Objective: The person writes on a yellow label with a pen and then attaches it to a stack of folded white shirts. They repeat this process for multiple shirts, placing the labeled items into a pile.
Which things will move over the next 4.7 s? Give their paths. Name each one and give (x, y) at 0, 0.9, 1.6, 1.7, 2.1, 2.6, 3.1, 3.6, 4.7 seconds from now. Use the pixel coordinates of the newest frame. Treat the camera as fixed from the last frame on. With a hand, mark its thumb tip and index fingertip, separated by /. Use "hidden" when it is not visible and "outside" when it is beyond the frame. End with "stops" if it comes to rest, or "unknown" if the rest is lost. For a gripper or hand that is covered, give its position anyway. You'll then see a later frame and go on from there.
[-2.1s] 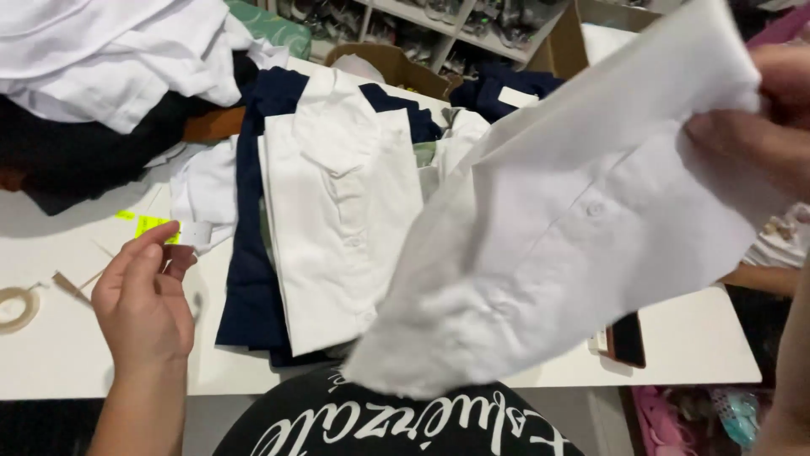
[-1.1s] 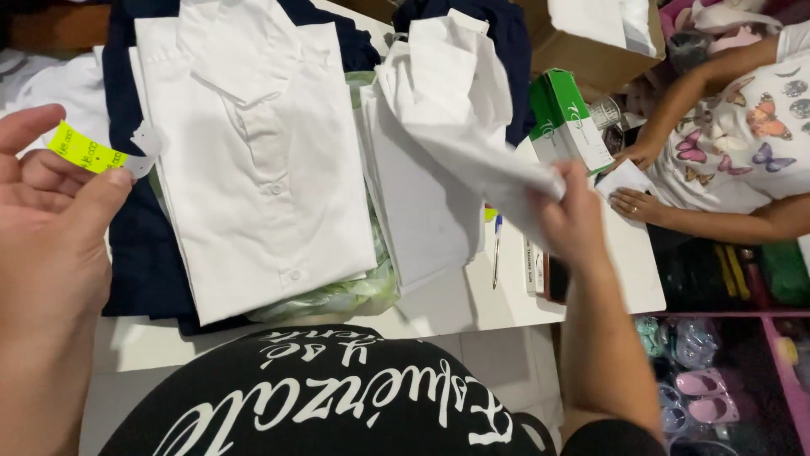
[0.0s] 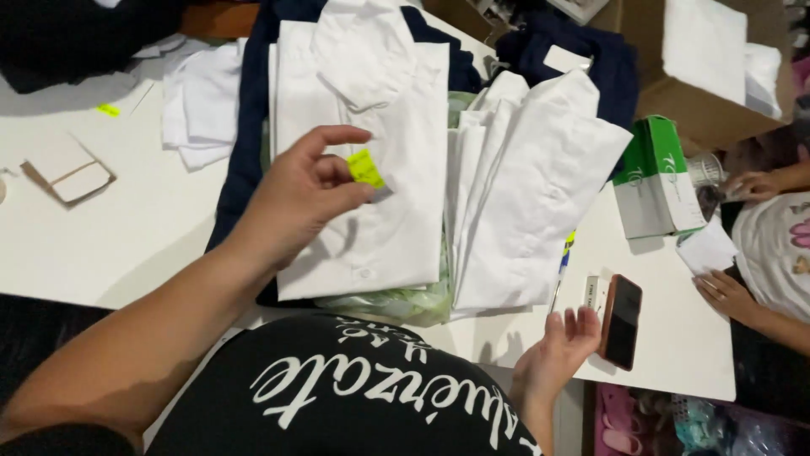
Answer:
folded white shirt: (373, 152) (373, 152) (351, 163) (362, 162) (362, 155) (356, 161) (351, 161) (349, 162) (348, 147)
strip of yellow price labels: (366, 170) (377, 214) (326, 84) hidden hidden hidden hidden hidden hidden
left hand: (379, 197)/(374, 147) (365, 207)/(380, 180) (326, 91)/(349, 62) (354, 91)/(381, 85) (358, 99)/(344, 95) (321, 79)/(333, 77) (344, 74)/(336, 79) (332, 83)/(334, 84) (357, 46)/(369, 30)
right hand: (554, 309)/(578, 305) (388, 234)/(383, 237) (419, 101)/(479, 51) (442, 105)/(508, 64) (424, 107)/(506, 52) (423, 93)/(480, 20) (401, 99)/(386, 79) (356, 109)/(371, 89) (409, 56)/(427, 41)

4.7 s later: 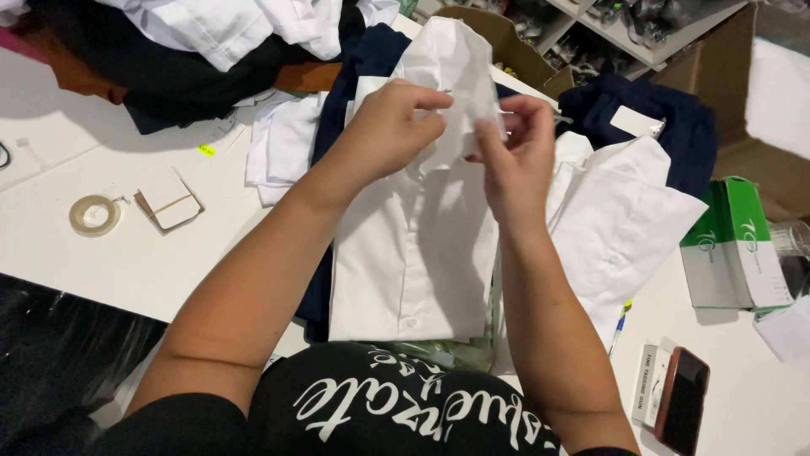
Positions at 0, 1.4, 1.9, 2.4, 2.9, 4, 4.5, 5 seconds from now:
folded white shirt: (415, 203) (709, 244) (627, 239) stops
strip of yellow price labels: hidden (330, 295) (436, 268) (430, 290) (429, 284) hidden hidden hidden
left hand: (434, 111)/(446, 94) (344, 264)/(339, 262) (441, 285)/(454, 241) (420, 302)/(424, 231) (415, 284)/(433, 261) (442, 138)/(440, 131) (354, 97)/(368, 105) (477, 130)/(472, 117)
right hand: (482, 123)/(500, 109) (680, 354)/(673, 325) (543, 360)/(547, 368) (427, 307)/(441, 280) (425, 298)/(426, 282) (533, 152)/(611, 110) (484, 144)/(500, 82) (527, 130)/(622, 81)

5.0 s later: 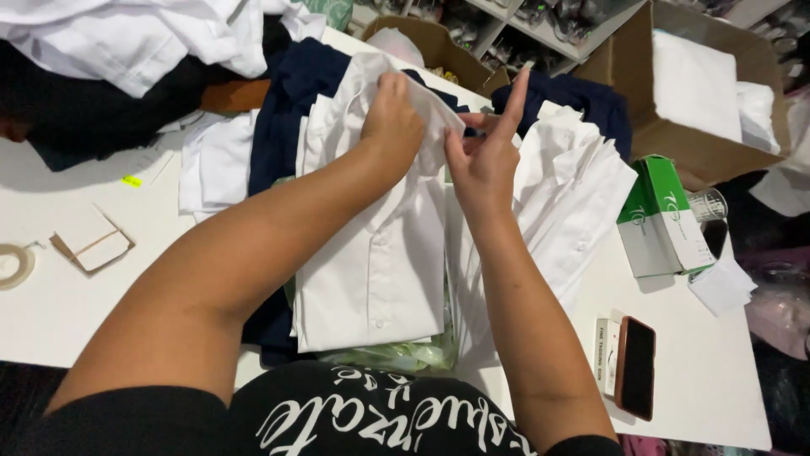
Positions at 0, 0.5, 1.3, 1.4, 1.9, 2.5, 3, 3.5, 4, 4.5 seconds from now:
folded white shirt: (376, 215) (366, 220) (369, 227) (372, 223) (373, 213) (373, 205) (498, 187) (589, 211) (582, 203) (582, 203)
strip of yellow price labels: hidden hidden hidden hidden (246, 62) (341, 73) (179, 93) (316, 160) (421, 276) (403, 299)
left hand: (412, 133)/(407, 122) (347, 152)/(348, 155) (361, 162)/(361, 169) (361, 155)/(354, 155) (307, 122)/(252, 52) (385, 122)/(345, 64) (248, 137)/(192, 82) (314, 178)/(321, 163) (412, 273)/(423, 257) (398, 303)/(409, 285)
right hand: (454, 129)/(529, 76) (368, 189)/(367, 180) (363, 170)/(378, 177) (365, 180)/(382, 184) (439, 160)/(461, 136) (351, 337)/(343, 274) (553, 247)/(559, 240) (570, 324)/(569, 307) (437, 298)/(458, 275) (378, 325)/(379, 316)

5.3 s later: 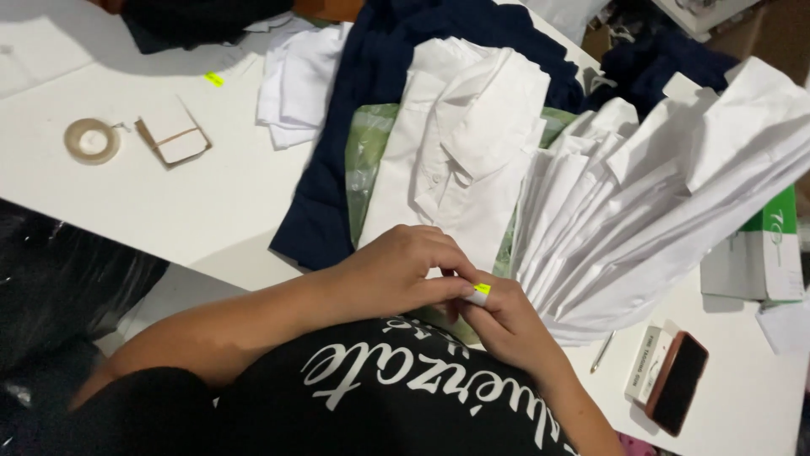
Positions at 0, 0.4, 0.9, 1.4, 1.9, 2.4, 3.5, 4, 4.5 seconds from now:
folded white shirt: (456, 158) (456, 158) (456, 158) (464, 172) (470, 173) (453, 167) (450, 176) (481, 208) (481, 208)
strip of yellow price labels: (478, 294) (489, 270) (533, 215) (529, 202) (495, 179) (506, 195) (474, 144) hidden hidden
small yellow price sticker: hidden hidden (500, 217) (521, 160) (462, 163) (464, 180) (447, 148) (483, 178) (483, 178)
left hand: (472, 290)/(475, 283) (474, 281)/(481, 272) (443, 206)/(438, 203) (441, 153)/(452, 137) (462, 157)/(456, 162) (461, 157)/(465, 154) (444, 152)/(453, 144) unknown
right hand: (454, 298)/(450, 319) (506, 275)/(465, 295) (496, 225)/(495, 219) (498, 193)/(519, 166) (471, 170)/(468, 165) (470, 188)/(468, 179) (450, 161)/(474, 146) (608, 246)/(581, 268) (525, 344)/(550, 303)

